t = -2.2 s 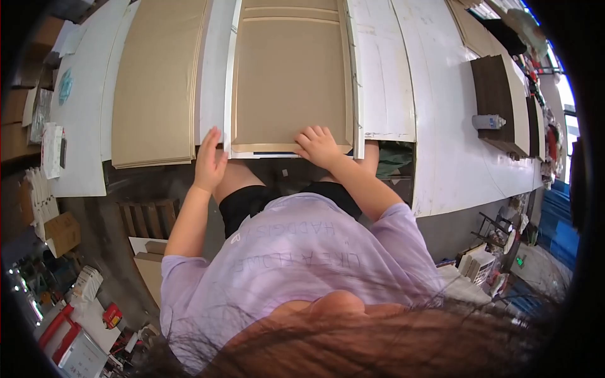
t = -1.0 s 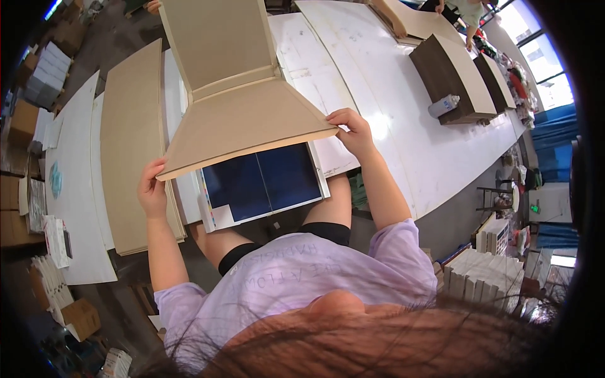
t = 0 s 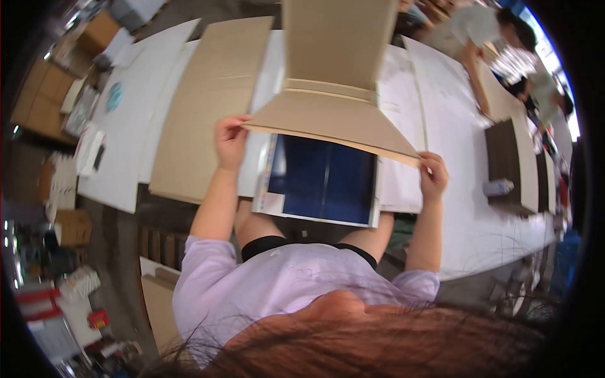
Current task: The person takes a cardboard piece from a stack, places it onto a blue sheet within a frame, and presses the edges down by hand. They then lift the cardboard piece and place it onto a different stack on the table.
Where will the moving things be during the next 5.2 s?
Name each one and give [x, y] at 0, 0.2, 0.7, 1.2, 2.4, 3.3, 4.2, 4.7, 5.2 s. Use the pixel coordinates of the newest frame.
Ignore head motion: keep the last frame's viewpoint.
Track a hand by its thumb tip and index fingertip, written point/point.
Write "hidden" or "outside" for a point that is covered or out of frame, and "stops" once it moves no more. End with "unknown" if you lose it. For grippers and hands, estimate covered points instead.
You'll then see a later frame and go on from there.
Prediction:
tan creased cardboard panel: [329, 96] [324, 95] [322, 95] [331, 71] [335, 64] [339, 75] [328, 116] [325, 119] [322, 123]
left hand: [247, 127]/[238, 123] [251, 130]/[242, 127] [250, 128]/[244, 126] [251, 84]/[245, 81] [279, 71]/[272, 63] [318, 87]/[310, 83] [301, 195]/[302, 178] [304, 219]/[305, 211] [276, 192]/[287, 195]
right hand: [420, 161]/[422, 162] [420, 162]/[423, 163] [418, 159]/[422, 159] [295, 101]/[284, 86] [335, 77]/[339, 69] [409, 112]/[402, 107] [385, 207]/[398, 187] [380, 202]/[374, 202] [378, 206]/[371, 206]

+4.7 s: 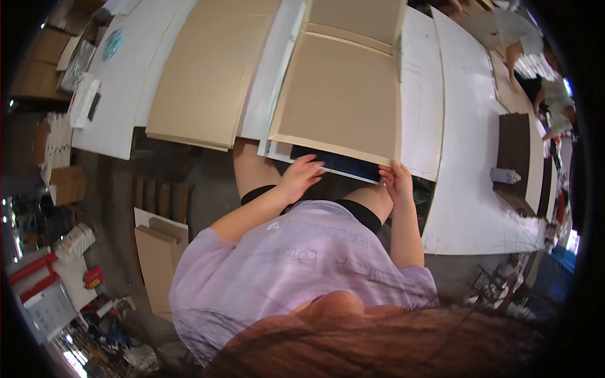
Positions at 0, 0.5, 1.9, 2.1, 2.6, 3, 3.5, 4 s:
tan creased cardboard panel: [345, 66] [343, 70] [217, 48] [220, 54] [225, 58] [225, 60] [220, 44] [220, 44]
tan creased cardboard panel: hidden hidden hidden hidden [435, 71] [435, 71] [435, 71] [445, 83]
left hand: [315, 166]/[316, 158] [286, 135]/[297, 140] [179, 127]/[182, 125] [187, 132]/[194, 136] [167, 90]/[157, 87] [169, 89]/[161, 89] [209, 102]/[192, 90] [393, 173]/[395, 162]
right hand: [395, 160]/[388, 160] [392, 164]/[385, 164] [404, 142]/[400, 138] [409, 146]/[406, 143] [269, 107]/[275, 88] [269, 103]/[272, 77] [408, 178]/[422, 164] [422, 153]/[425, 146]

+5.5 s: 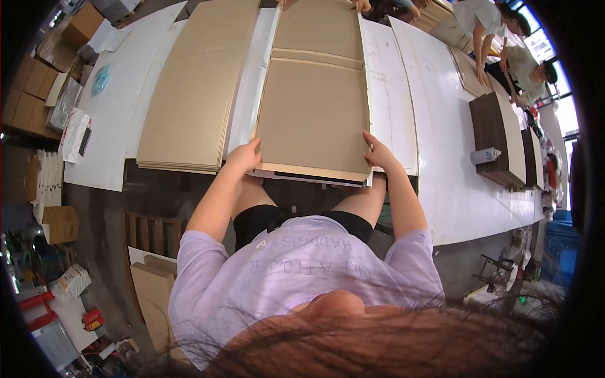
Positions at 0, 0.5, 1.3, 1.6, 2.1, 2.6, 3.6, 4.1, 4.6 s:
tan creased cardboard panel: [314, 87] [316, 90] [320, 89] [318, 91] [313, 92] [321, 90] [335, 57] [333, 55] [325, 55]
left hand: [257, 155]/[257, 137] [270, 132]/[265, 126] [275, 136]/[262, 117] [272, 130]/[261, 115] [264, 139]/[254, 116] [275, 174]/[282, 146] [243, 82]/[242, 76] [242, 76]/[236, 72] [250, 72]/[242, 67]
right hand: [368, 153]/[366, 130] [360, 149]/[359, 148] [366, 143]/[373, 130] [360, 141]/[368, 127] [340, 146]/[341, 130] [320, 173]/[320, 170] [404, 122]/[409, 116] [407, 115]/[412, 112] [415, 113]/[417, 112]

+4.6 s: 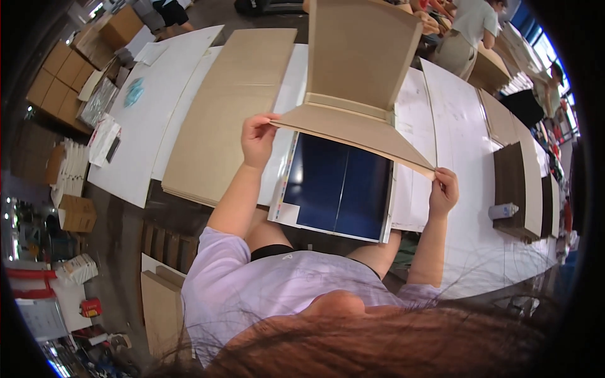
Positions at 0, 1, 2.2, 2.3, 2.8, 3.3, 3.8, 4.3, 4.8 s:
tan creased cardboard panel: [350, 112] [355, 80] [359, 77] [362, 73] [363, 73] [365, 86] [353, 114] [344, 134] [340, 135]
left hand: [274, 125]/[266, 121] [276, 73]/[275, 68] [319, 65]/[311, 59] [355, 77]/[352, 70] [360, 78]/[355, 72] [358, 93]/[353, 87] [307, 147]/[312, 139] [276, 198]/[283, 183] [320, 212]/[328, 198]
right hand: [434, 176]/[436, 175] [339, 98]/[329, 81] [372, 84]/[378, 75] [374, 85]/[377, 76] [428, 97]/[425, 87] [430, 126]/[440, 108] [383, 168]/[384, 158] [399, 213]/[385, 222] [391, 211]/[384, 224]

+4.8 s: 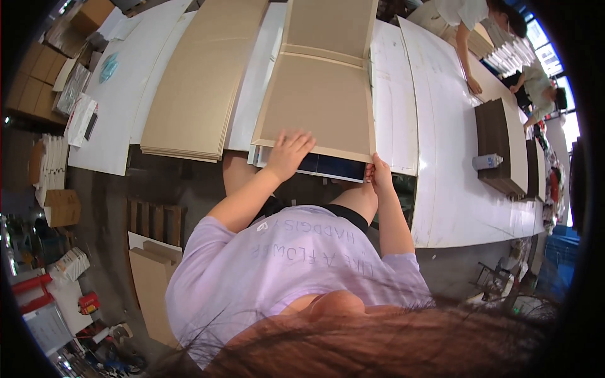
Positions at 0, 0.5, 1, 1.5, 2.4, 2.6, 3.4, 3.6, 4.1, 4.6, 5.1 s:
tan creased cardboard panel: [320, 77] [323, 75] [323, 71] [328, 71] [231, 25] [196, 62] [209, 75] [203, 74] [207, 65] stops
left hand: [303, 153]/[311, 138] [327, 178]/[327, 173] [317, 131]/[322, 127] [344, 181]/[348, 162] [196, 93]/[200, 93] [158, 135]/[161, 126] [187, 153]/[178, 155] [208, 153]/[188, 153] [257, 157]/[248, 145] [255, 158]/[249, 143] [270, 143]/[257, 124]
right hand: [375, 153]/[369, 166] [378, 156]/[372, 158] [401, 160]/[393, 158] [385, 145]/[379, 144] [401, 166]/[396, 158] [397, 167]/[393, 160] [393, 166]/[391, 160] [386, 168]/[384, 163] [361, 177]/[372, 166] [363, 172]/[377, 163] [428, 156]/[416, 148]

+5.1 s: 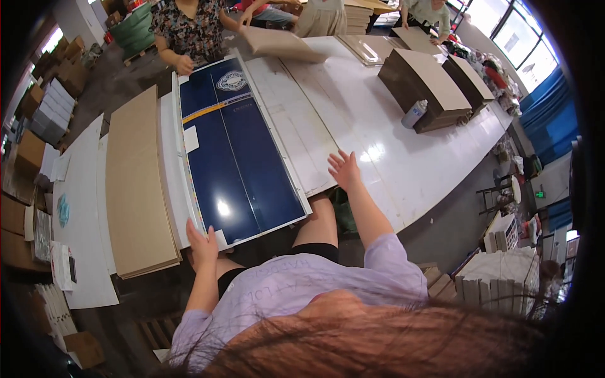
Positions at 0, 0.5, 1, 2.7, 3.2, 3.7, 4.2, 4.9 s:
tan creased cardboard panel: [282, 45] [290, 88] [282, 77] [220, 155] [222, 152] [229, 148] [225, 156] [230, 156]
left hand: [209, 228]/[189, 219] [266, 163]/[263, 160] [289, 118]/[284, 118] [214, 226]/[208, 225] [207, 222]/[190, 211] [216, 215]/[200, 203] [205, 220]/[187, 208] [218, 247]/[208, 221]
right hand: [350, 152]/[338, 152] [315, 142]/[309, 146] [321, 121]/[326, 122] [291, 189]/[290, 184] [293, 183]/[296, 163] [293, 181]/[294, 163] [272, 189]/[274, 169] [260, 223]/[258, 220]

